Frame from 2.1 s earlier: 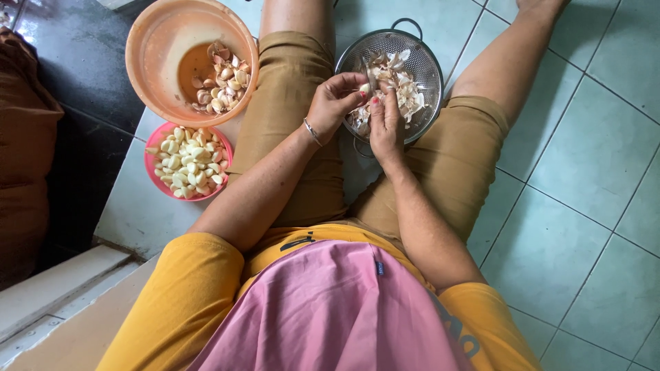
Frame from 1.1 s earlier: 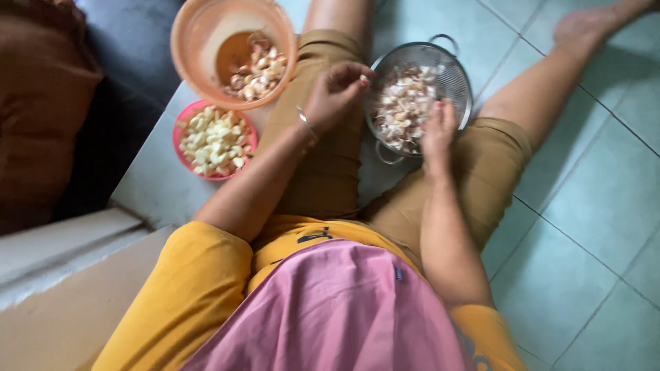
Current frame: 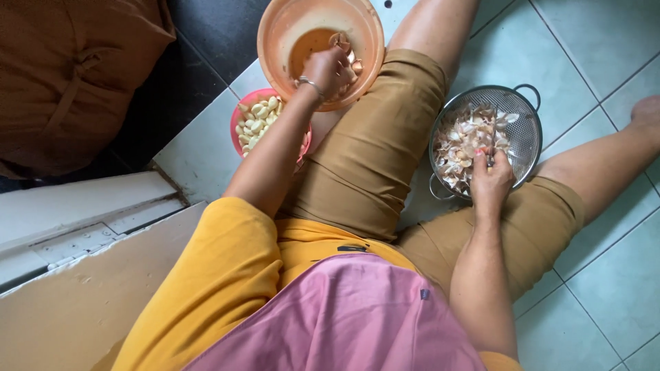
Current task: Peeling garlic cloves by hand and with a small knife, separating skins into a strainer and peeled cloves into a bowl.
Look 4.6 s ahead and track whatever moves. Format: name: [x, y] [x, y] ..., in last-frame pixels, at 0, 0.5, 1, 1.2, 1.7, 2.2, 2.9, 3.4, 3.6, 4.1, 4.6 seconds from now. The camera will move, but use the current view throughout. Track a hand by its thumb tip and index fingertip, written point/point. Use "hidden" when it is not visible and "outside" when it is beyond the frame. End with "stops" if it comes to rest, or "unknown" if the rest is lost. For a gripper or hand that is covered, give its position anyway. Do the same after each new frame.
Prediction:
small paring knife: [492, 146] [489, 144] [501, 143] [508, 143] [493, 133] [494, 129] [519, 132] [481, 135] [480, 135] [482, 136] [477, 133]
garlic clove: hidden hidden [474, 124] [486, 134] [480, 138] [477, 145] [472, 138] [468, 129] [470, 129] [469, 129] [463, 132]
left hand: [347, 74]/[345, 67] [331, 74]/[331, 62] [471, 124]/[476, 119] [482, 139]/[487, 129] [476, 144]/[484, 133] [471, 149]/[476, 141] [471, 141]/[476, 131] [472, 132]/[471, 121] [472, 133]/[471, 121] [472, 135]/[470, 122] [471, 141]/[467, 127]
right hand: [481, 155]/[480, 157] [477, 153]/[476, 156] [500, 156]/[501, 137] [504, 159]/[508, 138] [489, 159]/[496, 137] [494, 148]/[477, 144] [521, 149]/[505, 143] [478, 151]/[484, 131] [483, 151]/[482, 134] [480, 152]/[484, 134] [480, 152]/[476, 135]

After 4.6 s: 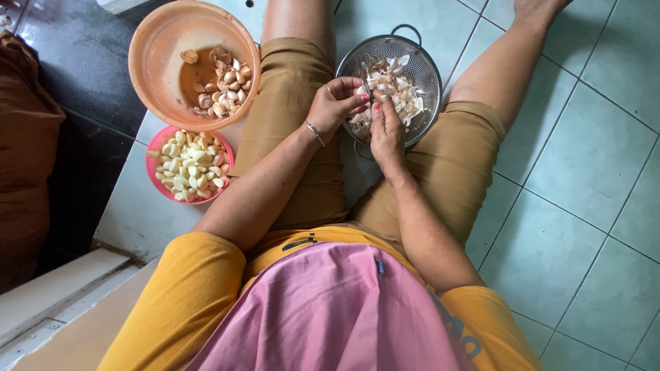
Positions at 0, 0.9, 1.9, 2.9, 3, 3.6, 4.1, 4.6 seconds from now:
small paring knife: [368, 87] [394, 81] [391, 83] [386, 85] [387, 84] [385, 86] [387, 74] [415, 69]
left hand: [370, 97]/[363, 84] [349, 81]/[354, 69] [210, 84]/[210, 87] [377, 92]/[375, 75] [381, 95]/[377, 76] [382, 95]/[379, 81] [382, 96]/[380, 83] [371, 99]/[377, 80]
right hand: [378, 103]/[369, 89] [399, 102]/[396, 86] [398, 99]/[396, 86] [388, 98]/[388, 75] [390, 100]/[391, 77] [388, 101]/[386, 80] [394, 86]/[383, 87] [419, 82]/[408, 80]

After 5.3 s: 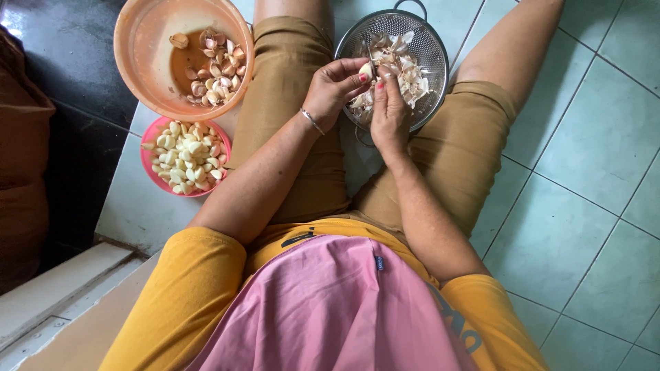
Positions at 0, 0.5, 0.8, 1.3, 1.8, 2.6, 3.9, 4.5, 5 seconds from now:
small paring knife: [372, 67] [373, 66] [379, 63] [405, 59] [389, 68] [380, 67] [376, 71] [391, 70] [398, 51]
left hand: [363, 79]/[366, 63] [366, 83]/[367, 61] [363, 80]/[367, 56] [360, 78]/[367, 62] [359, 78]/[366, 57] [367, 83]/[367, 65] [362, 78]/[366, 68] [364, 86]/[367, 72] [179, 146]/[174, 134]
right hand: [381, 85]/[382, 65] [381, 85]/[379, 67] [386, 82]/[380, 69] [407, 80]/[399, 73] [391, 85]/[389, 66] [386, 88]/[383, 71] [383, 87]/[382, 66] [396, 83]/[395, 67] [405, 74]/[400, 60]

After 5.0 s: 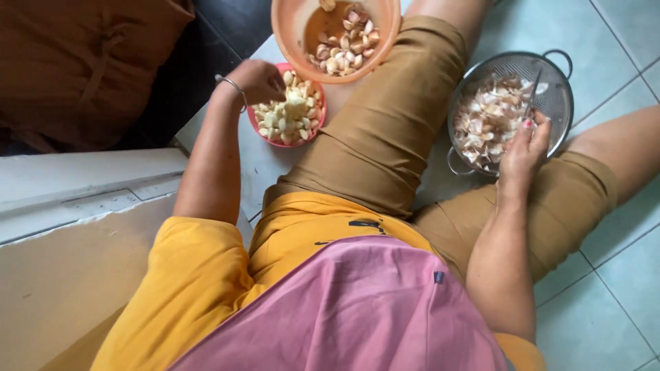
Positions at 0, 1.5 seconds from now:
small paring knife: [532, 100] [522, 110]
left hand: [281, 102]/[281, 89] [494, 113]/[503, 96]
right hand: [527, 125]/[529, 110] [514, 127]/[535, 104]

